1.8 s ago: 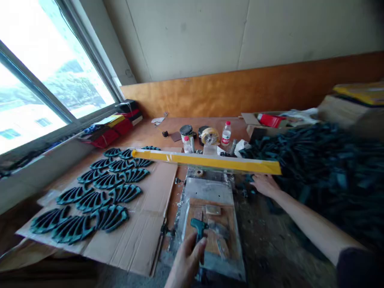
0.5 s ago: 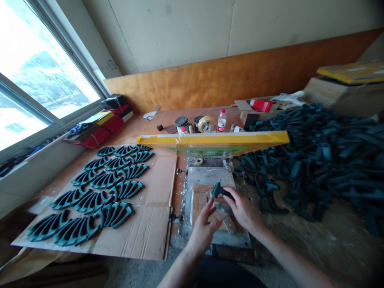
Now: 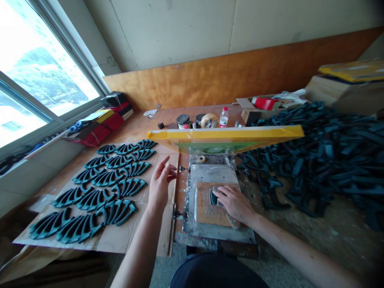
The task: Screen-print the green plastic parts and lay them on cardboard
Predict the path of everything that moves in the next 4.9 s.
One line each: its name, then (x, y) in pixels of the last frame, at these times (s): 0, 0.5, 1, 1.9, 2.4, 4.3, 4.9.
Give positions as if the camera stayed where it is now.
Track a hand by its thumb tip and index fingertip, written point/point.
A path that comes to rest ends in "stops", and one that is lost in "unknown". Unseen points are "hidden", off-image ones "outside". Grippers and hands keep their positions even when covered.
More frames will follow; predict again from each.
yellow-edged screen printing frame: (222, 141) (216, 197) (211, 202) (211, 202) (219, 176) (216, 199) (212, 202)
ink-covered squeegee: (213, 134) (213, 134) (214, 176) (219, 208) (208, 155) (208, 155) (218, 205)
green plastic handle part: (216, 198) hidden hidden hidden (159, 206) stops
left hand: (170, 163)/(170, 157) (170, 187)/(176, 187) (183, 205)/(179, 196) (183, 204)/(181, 199) (158, 166)/(172, 166) (169, 188)/(176, 187) (183, 205)/(181, 199)
right hand: (220, 199)/(211, 192) (240, 179)/(235, 175) (218, 180)/(219, 177) (223, 209)/(217, 209) (242, 152)/(242, 149) (240, 176)/(235, 172) (227, 204)/(224, 209)

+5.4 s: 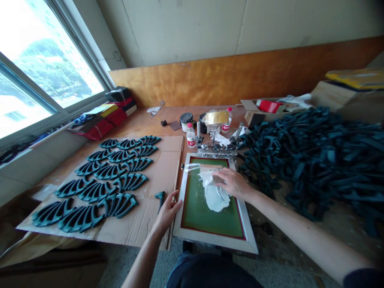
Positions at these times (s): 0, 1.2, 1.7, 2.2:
yellow-edged screen printing frame: (212, 202) (233, 140) (233, 140) (217, 197)
ink-covered squeegee: (209, 178) hidden hidden (216, 160)
green plastic handle part: hidden (274, 189) (223, 195) hidden
right hand: (217, 185)/(212, 178) (270, 190)/(271, 181) (233, 194)/(224, 191) (240, 182)/(235, 178)

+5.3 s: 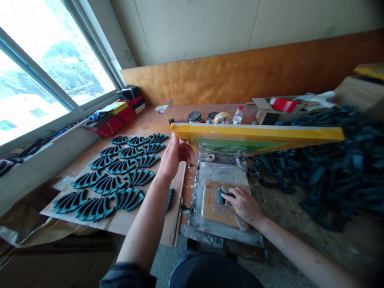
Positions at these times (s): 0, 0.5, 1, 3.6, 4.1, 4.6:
yellow-edged screen printing frame: (245, 140) (222, 201) (220, 200) (244, 147) (221, 200) (220, 199)
ink-covered squeegee: hidden (225, 171) (233, 198) hidden (223, 173) (224, 194)
green plastic handle part: (224, 197) hidden hidden hidden (150, 212) (150, 212)
left hand: (175, 138)/(188, 141) (188, 202)/(185, 190) (189, 203)/(186, 193) (173, 140)/(189, 149) (190, 200)/(186, 190) (190, 200)/(187, 193)
right hand: (230, 200)/(221, 196) (233, 172)/(233, 159) (233, 203)/(233, 207) (235, 202)/(225, 198) (224, 176)/(222, 169) (232, 198)/(228, 202)

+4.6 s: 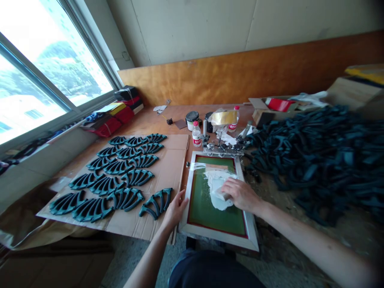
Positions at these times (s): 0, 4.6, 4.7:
yellow-edged screen printing frame: (218, 198) (232, 158) (225, 186)
ink-covered squeegee: (221, 192) (226, 141) (226, 141)
left hand: (187, 198)/(185, 191) (175, 146)/(186, 153) (181, 165)/(188, 169)
right hand: (228, 195)/(225, 199) (245, 186)/(234, 184) (252, 172)/(244, 170)

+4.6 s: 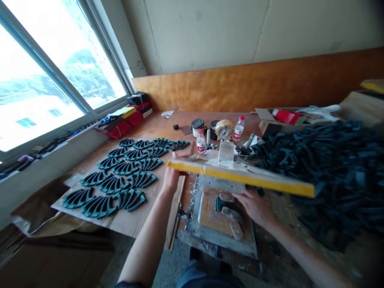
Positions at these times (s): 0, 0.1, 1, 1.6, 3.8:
yellow-edged screen printing frame: (231, 170) (223, 197) (216, 205) (216, 207) (221, 206)
ink-covered squeegee: (226, 153) (226, 153) (218, 209) (214, 187) (223, 165)
left hand: (178, 155)/(188, 161) (182, 173)/(189, 177) (190, 198)/(188, 192) (189, 197)/(186, 190) (184, 186)/(188, 187)
right hand: (245, 198)/(234, 195) (253, 184)/(245, 182) (229, 213)/(226, 218) (224, 197)/(219, 190) (246, 199)/(239, 199)

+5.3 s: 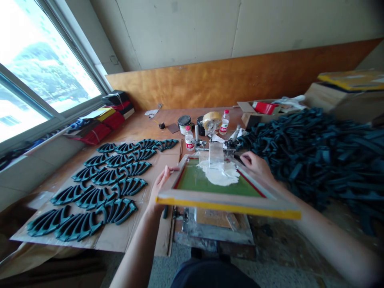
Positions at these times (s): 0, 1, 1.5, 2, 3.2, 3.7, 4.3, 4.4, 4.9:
yellow-edged screen printing frame: (218, 181) (224, 144) (224, 144) (216, 203) (214, 205) (226, 145) (223, 144) stops
ink-covered squeegee: (217, 154) (217, 154) (217, 154) (217, 154) (218, 172) hidden hidden hidden hidden
green plastic handle part: hidden hidden (218, 200) hidden hidden (220, 198) (140, 216) (140, 217) (155, 219)
green plastic handle part: hidden hidden hidden hidden hidden hidden (289, 201) (293, 204) (217, 200)
right hand: (235, 162)/(236, 161) (298, 190)/(288, 188) (220, 198)/(216, 198) unknown

